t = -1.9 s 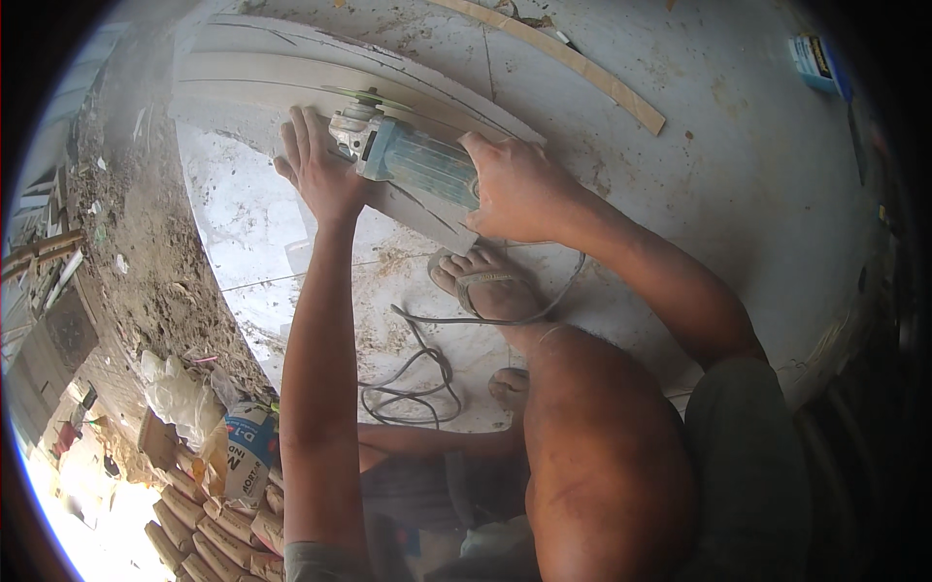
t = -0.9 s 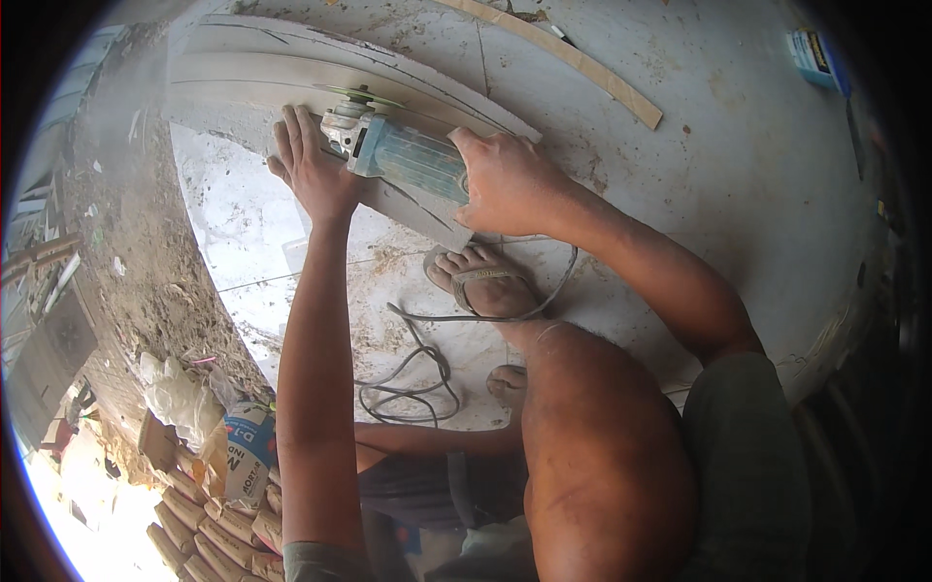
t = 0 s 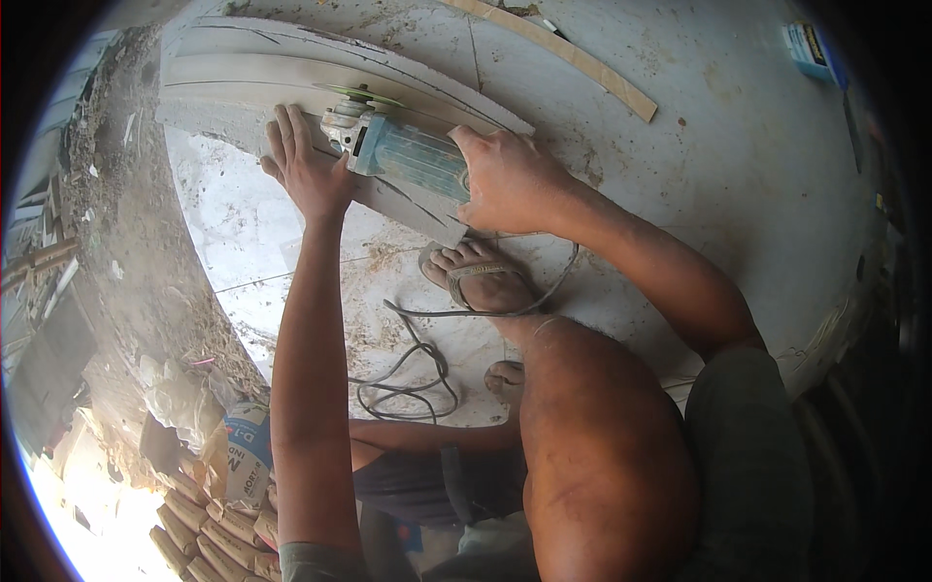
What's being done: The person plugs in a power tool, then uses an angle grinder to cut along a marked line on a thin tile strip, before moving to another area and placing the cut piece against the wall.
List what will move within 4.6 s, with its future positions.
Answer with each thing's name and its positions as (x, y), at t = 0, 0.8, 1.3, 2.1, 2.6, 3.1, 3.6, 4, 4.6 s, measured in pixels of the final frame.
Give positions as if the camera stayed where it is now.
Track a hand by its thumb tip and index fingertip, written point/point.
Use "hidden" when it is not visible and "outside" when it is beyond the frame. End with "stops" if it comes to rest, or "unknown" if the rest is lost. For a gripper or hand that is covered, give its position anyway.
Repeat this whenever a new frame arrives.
angle grinder with green disc: (398, 150) (420, 156) (424, 158) (440, 162) (437, 157) (423, 157) stops
right hand: (474, 197)/(473, 160) (497, 217)/(488, 151) (502, 217)/(492, 153) (513, 222)/(507, 159) (513, 219)/(510, 170) (499, 214)/(487, 149) stops

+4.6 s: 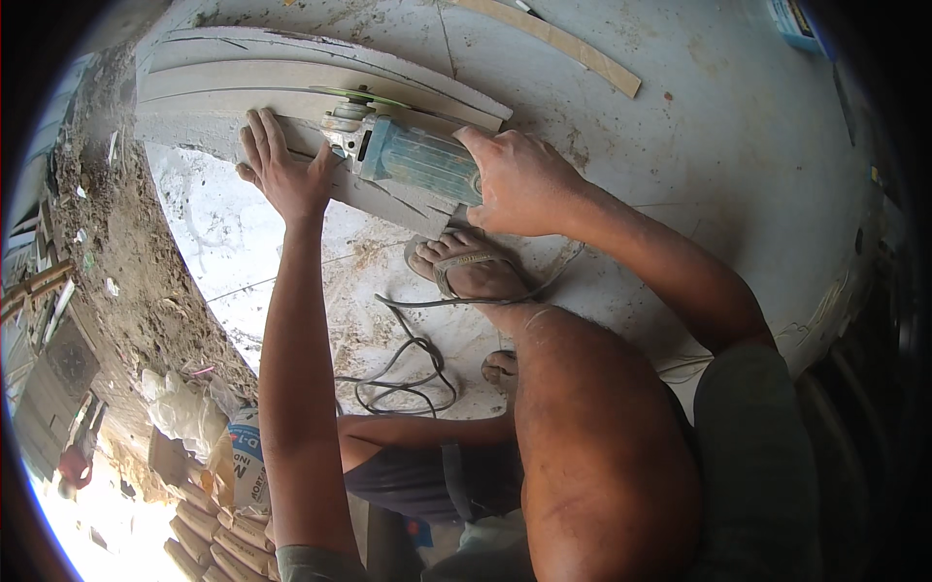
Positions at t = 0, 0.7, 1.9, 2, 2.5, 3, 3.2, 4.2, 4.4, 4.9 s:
angle grinder with green disc: (403, 153) (406, 153) (427, 160) (428, 161) (449, 167) (464, 172) (471, 175) (491, 183) (496, 184) (518, 185)
right hand: (482, 206)/(468, 141) (484, 205)/(482, 164) (502, 213)/(499, 175) (501, 213)/(500, 175) (522, 220)/(515, 174) (537, 233)/(527, 178) (542, 236)/(534, 179) (560, 246)/(551, 184) (565, 244)/(557, 183) (577, 248)/(570, 187)

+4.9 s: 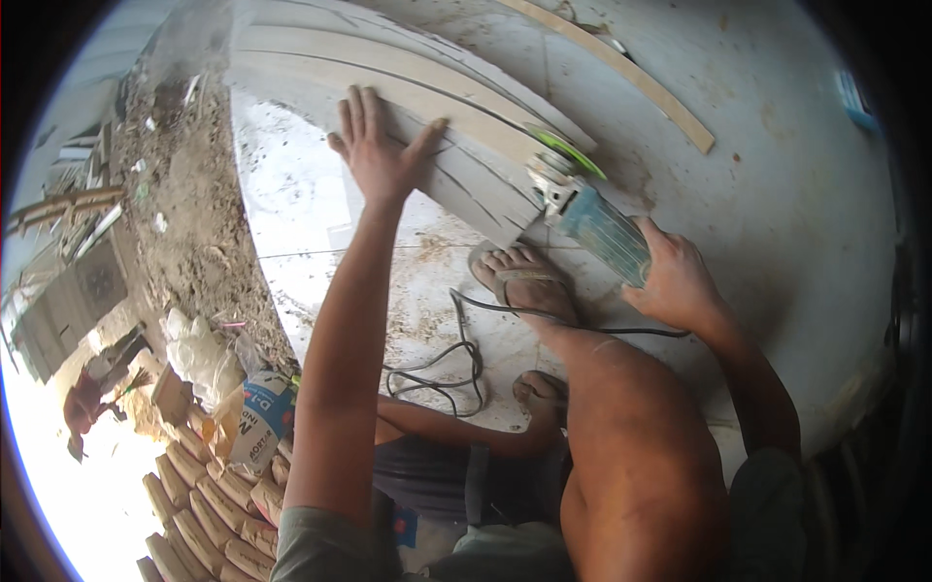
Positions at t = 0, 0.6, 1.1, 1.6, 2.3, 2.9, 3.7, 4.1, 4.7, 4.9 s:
angle grinder with green disc: (585, 214) (620, 224) (566, 92) (340, 155) (338, 180) (484, 148) (657, 116) (668, 125) (585, 120) (415, 170)
right hand: (629, 284)/(632, 225) (652, 307)/(660, 250) (597, 210)/(600, 142) (386, 261)/(386, 197) (385, 285)/(380, 217) (499, 261)/(510, 196) (618, 204)/(650, 163) (635, 206)/(655, 169) (580, 211)/(606, 151) (476, 235)/(475, 167)

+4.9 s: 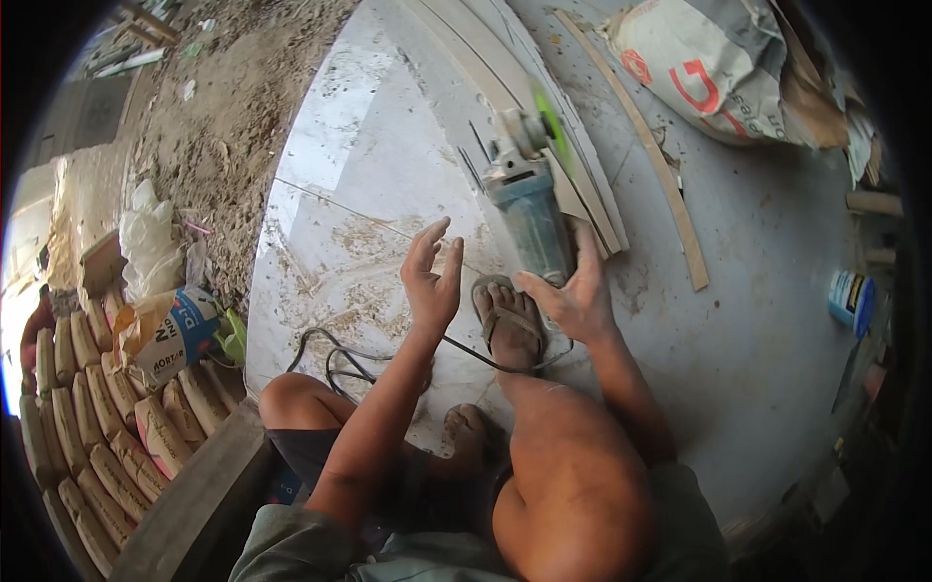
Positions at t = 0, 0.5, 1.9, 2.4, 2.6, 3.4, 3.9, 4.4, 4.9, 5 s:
angle grinder with green disc: (527, 196) (343, 129) (364, 136) stops
beige tile strip: (513, 80) (513, 80) (513, 80) (523, 89) (527, 92) (555, 81) (604, 98) (619, 104) (555, 71) (542, 86)
left hand: (458, 242)/(447, 220) (387, 256)/(375, 242) (410, 260)/(396, 243) (414, 246)/(405, 227) (425, 234)/(415, 213) (472, 209)/(465, 184) (497, 230)/(492, 205) (500, 225)/(497, 196) (569, 151)/(618, 101) (569, 138)/(622, 94)
right hand: (526, 271)/(556, 220) (376, 183)/(389, 137) (403, 182)/(410, 142) (588, 202)/(599, 192) (593, 203)/(608, 192) (631, 218)/(645, 210) (644, 218)/(656, 215) (658, 235)/(669, 227) (677, 263)/(693, 252) (678, 265)/(695, 252)

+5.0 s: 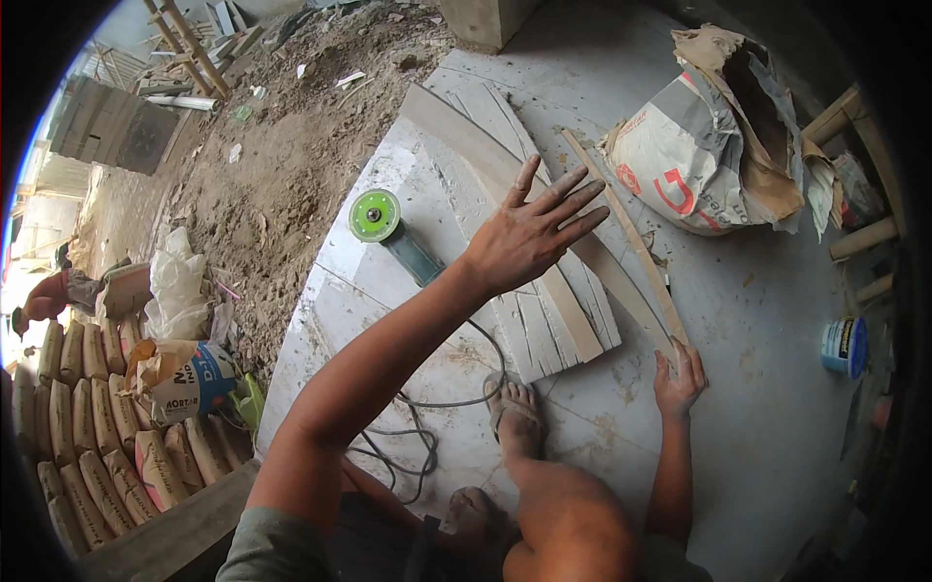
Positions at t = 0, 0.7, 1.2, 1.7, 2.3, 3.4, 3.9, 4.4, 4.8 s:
beige tile strip: (546, 204) (474, 262) (390, 215) (402, 283) (478, 280) (538, 190) (538, 190) hidden hidden
beige tile strip: (561, 298) (561, 298) (536, 244) (535, 229) (600, 211) hidden hidden hidden hidden
left hand: (565, 251)/(606, 212) (452, 278)/(460, 244) (396, 276)/(369, 269) (427, 282)/(420, 294) (482, 274)/(489, 273) unknown
right hand: (661, 351)/(675, 338) (666, 328)/(691, 313) (563, 338)/(587, 313) (581, 328)/(597, 311) (605, 332)/(623, 327) unknown

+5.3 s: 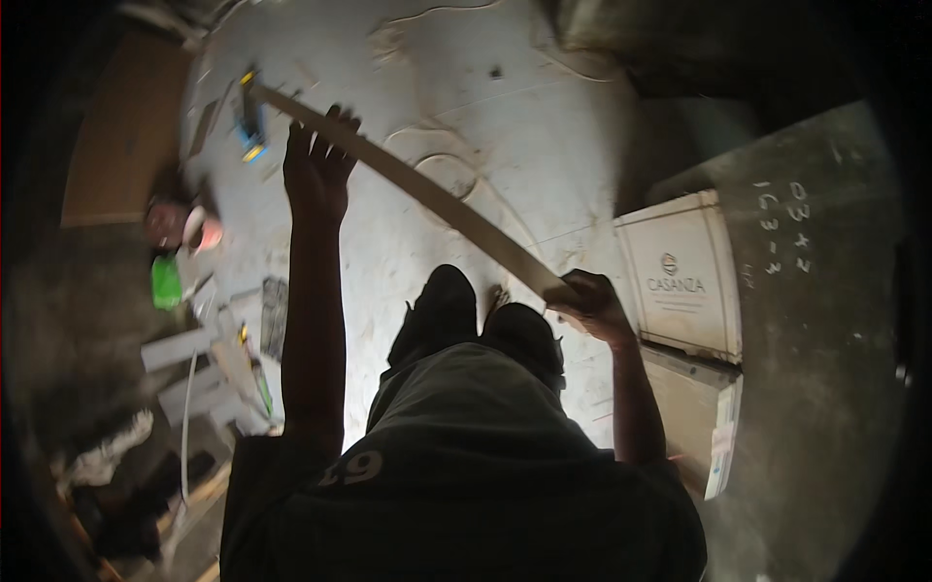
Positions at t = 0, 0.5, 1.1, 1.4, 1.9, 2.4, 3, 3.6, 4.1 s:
beige tile strip: (411, 182) (537, 10) outside outside (764, 25) (791, 42) hidden hidden (870, 225)
left hand: (284, 128)/(309, 110) outside outside unknown
right hand: (544, 304)/(548, 298) (596, 145)/(594, 146) (683, 71)/(696, 73) (720, 70)/(735, 78) (744, 77)/(756, 87) (766, 70)/(773, 79) (824, 103)/(831, 119) unknown

